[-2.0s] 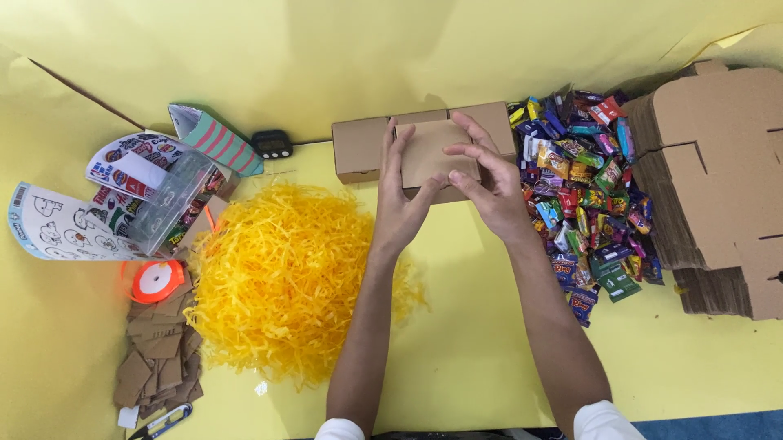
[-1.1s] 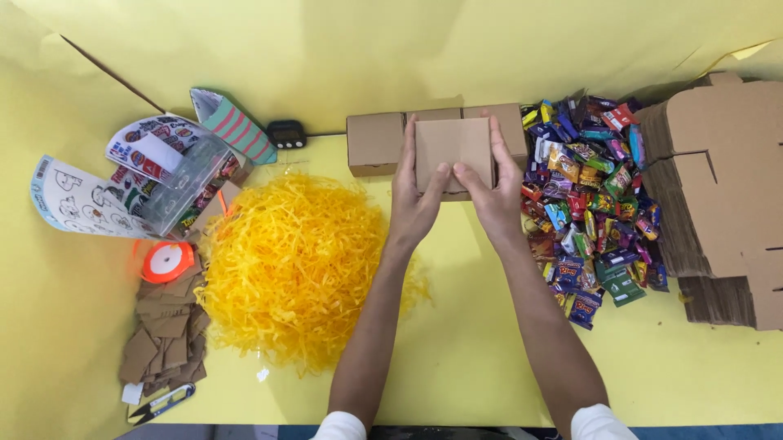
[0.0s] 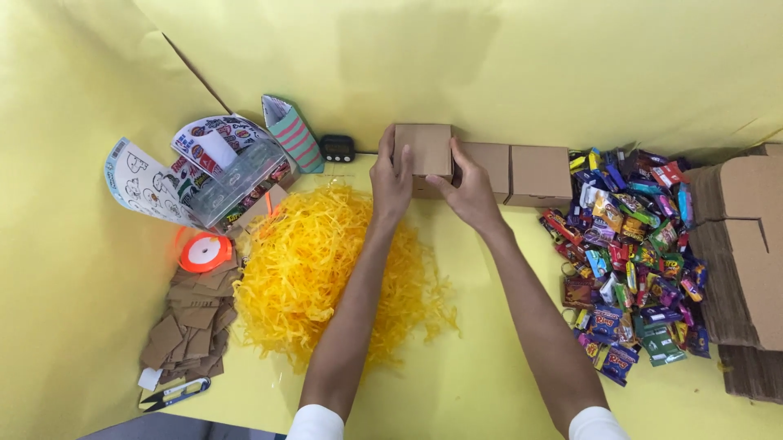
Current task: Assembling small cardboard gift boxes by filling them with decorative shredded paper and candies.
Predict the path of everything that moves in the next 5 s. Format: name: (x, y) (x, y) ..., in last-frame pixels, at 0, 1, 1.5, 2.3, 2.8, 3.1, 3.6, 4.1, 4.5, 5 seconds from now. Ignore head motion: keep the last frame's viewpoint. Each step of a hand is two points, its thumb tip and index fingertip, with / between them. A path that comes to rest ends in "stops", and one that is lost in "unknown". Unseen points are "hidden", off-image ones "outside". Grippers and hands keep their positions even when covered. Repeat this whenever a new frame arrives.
foldable cardboard box with lid flap: (759, 238) (759, 238) (759, 238) (759, 238) outside outside outside (771, 264) (591, 239) (520, 214)
left hand: (406, 146)/(392, 123) (424, 143)/(427, 133) (617, 181)/(610, 170) (735, 275)/(720, 272) (754, 274)/(727, 272) (767, 269)/(736, 269) outside (749, 213)/(775, 198) (548, 185)/(563, 179) (488, 185)/(468, 163)
right hand: (425, 179)/(451, 138) (524, 166)/(515, 168) (663, 181)/(652, 180) (745, 214)/(734, 203) (756, 219)/(745, 208) (755, 221)/(743, 210) outside/(774, 210) outside (688, 188)/(675, 186) (577, 178)/(582, 158)

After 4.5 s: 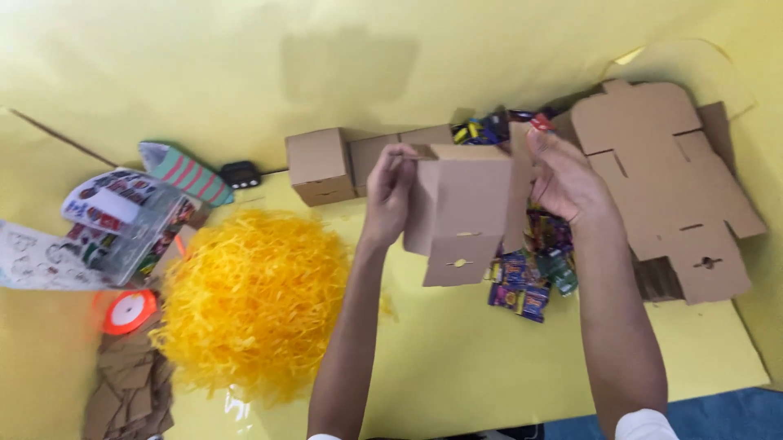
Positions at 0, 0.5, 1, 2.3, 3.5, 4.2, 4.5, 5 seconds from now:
foldable cardboard box with lid flap: (471, 202) (403, 196) (393, 197) (395, 188) (401, 182) (414, 183) (411, 185) (391, 185)
left hand: (407, 162)/(416, 154) (352, 176)/(343, 159) (367, 200)/(354, 166) (356, 174)/(374, 166) (302, 164)/(261, 156) (350, 173)/(321, 157) (363, 185)/(353, 162) (352, 177)/(372, 175)
right hand: (532, 135)/(525, 136) (440, 150)/(444, 130) (415, 167)/(421, 161) (421, 157)/(446, 142) (425, 144)/(427, 154) (436, 144)/(436, 148) (430, 144)/(431, 147) (408, 153)/(414, 155)

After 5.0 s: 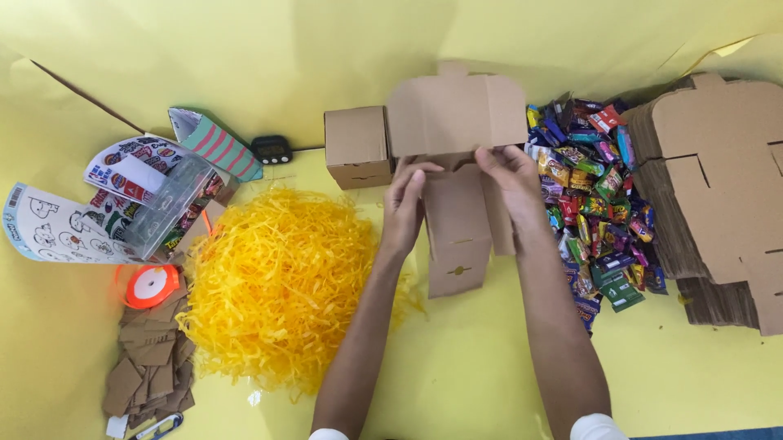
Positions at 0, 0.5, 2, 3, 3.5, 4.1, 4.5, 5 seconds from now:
foldable cardboard box with lid flap: (458, 183) (436, 185) (449, 165) (447, 150) (454, 152) (452, 174) (443, 177) (444, 187)
left hand: (419, 173)/(441, 172) (395, 166)/(402, 163) (422, 196)/(413, 134) (433, 205)/(431, 166) (441, 185)/(424, 151) (441, 211)/(439, 181) (433, 215)/(430, 196) (434, 205)/(433, 204)
right hand: (480, 149)/(483, 150) (490, 159)/(467, 138) (491, 186)/(502, 129) (502, 204)/(470, 150) (472, 182)/(496, 138) (462, 196)/(468, 178) (455, 204)/(455, 198) (453, 203)/(453, 213)

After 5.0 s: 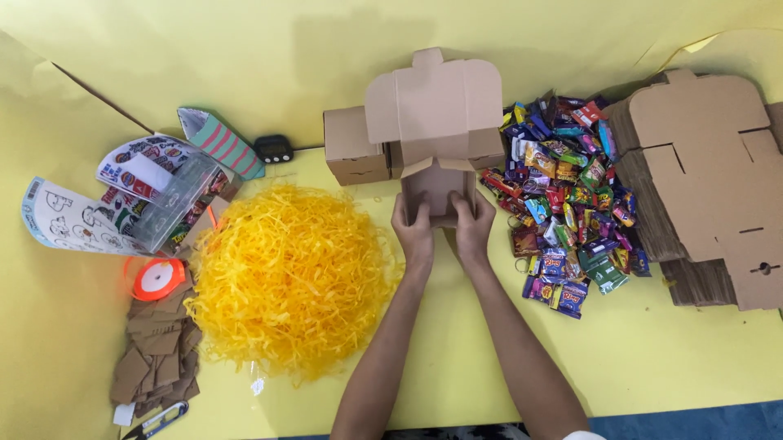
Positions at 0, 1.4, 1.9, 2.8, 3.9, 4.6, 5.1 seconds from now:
foldable cardboard box with lid flap: (438, 177) (429, 179) (432, 183) (433, 186) (416, 179) stops
left hand: (429, 196)/(428, 195) (398, 186)/(395, 173) (401, 182)/(399, 173) (407, 195)/(402, 192) (324, 159)/(334, 159) (380, 183)/(384, 176) (379, 183)/(381, 186)
right hand: (447, 193)/(447, 203) (458, 183)/(460, 162) (461, 192)/(460, 168) (468, 188)/(463, 174) (354, 224)/(341, 211) (383, 193)/(377, 186) (402, 195)/(394, 196)

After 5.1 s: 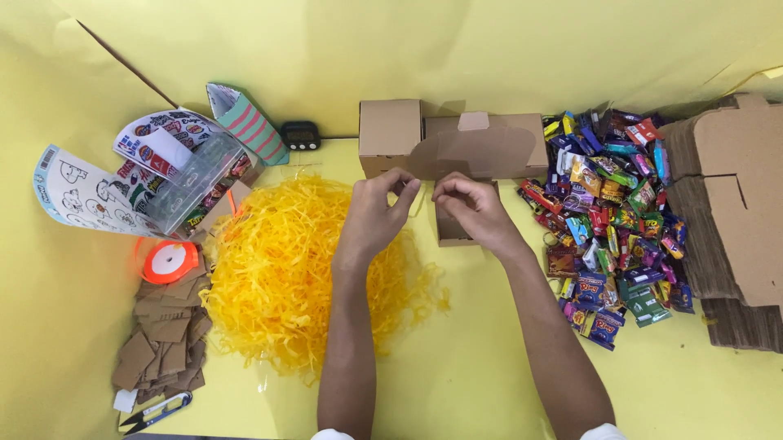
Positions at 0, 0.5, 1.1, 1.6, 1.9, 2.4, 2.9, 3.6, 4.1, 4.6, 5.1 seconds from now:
yellow shredded paper strands: (423, 193) (436, 188) (436, 179) (440, 200) (436, 196) (445, 201) (429, 183) (448, 190) (449, 195) (430, 189) (449, 195)
left hand: (419, 184)/(420, 188) (428, 189)/(431, 188) (407, 174)/(410, 180) (418, 186)/(422, 190) (435, 201)/(441, 202) (428, 210)/(431, 210) (385, 171)/(388, 176) (367, 163)/(372, 146) (439, 200)/(439, 206) (343, 180)/(346, 180) (457, 202)/(456, 191)
right hand: (439, 198)/(431, 199) (448, 188)/(442, 183) (466, 187)/(464, 178) (468, 185)/(461, 174) (440, 203)/(433, 190) (462, 190)/(457, 180) (470, 201)/(462, 198) (469, 184)/(463, 191) (464, 192)/(457, 189) (464, 189)/(458, 187) (445, 198)/(441, 195)

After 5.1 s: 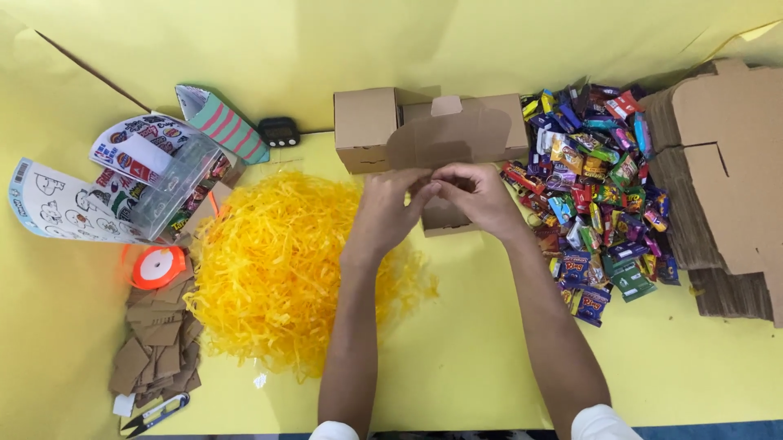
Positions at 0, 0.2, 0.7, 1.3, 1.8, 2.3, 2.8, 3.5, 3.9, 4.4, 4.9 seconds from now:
yellow shredded paper strands: (432, 182) (421, 179) (408, 176) (440, 192) (433, 184) (436, 190) (441, 185) (443, 193) stops
left hand: (440, 189)/(439, 178) (406, 172)/(407, 177) (358, 175)/(352, 180) (433, 193)/(437, 202) (386, 194)/(389, 202) (432, 196)/(437, 200) (437, 194)/(439, 198) (443, 195)/(449, 198) (423, 197)/(426, 201) (424, 199)/(427, 202) (434, 203)/(439, 205)
right hand: (428, 186)/(424, 183) (436, 187)/(430, 183) (446, 174)/(440, 173) (430, 204)/(423, 200) (463, 177)/(455, 169) (443, 199)/(431, 178) (453, 185)/(443, 181) (446, 197)/(438, 189) (466, 183)/(450, 170) (452, 196)/(442, 190) (444, 202)/(433, 194)

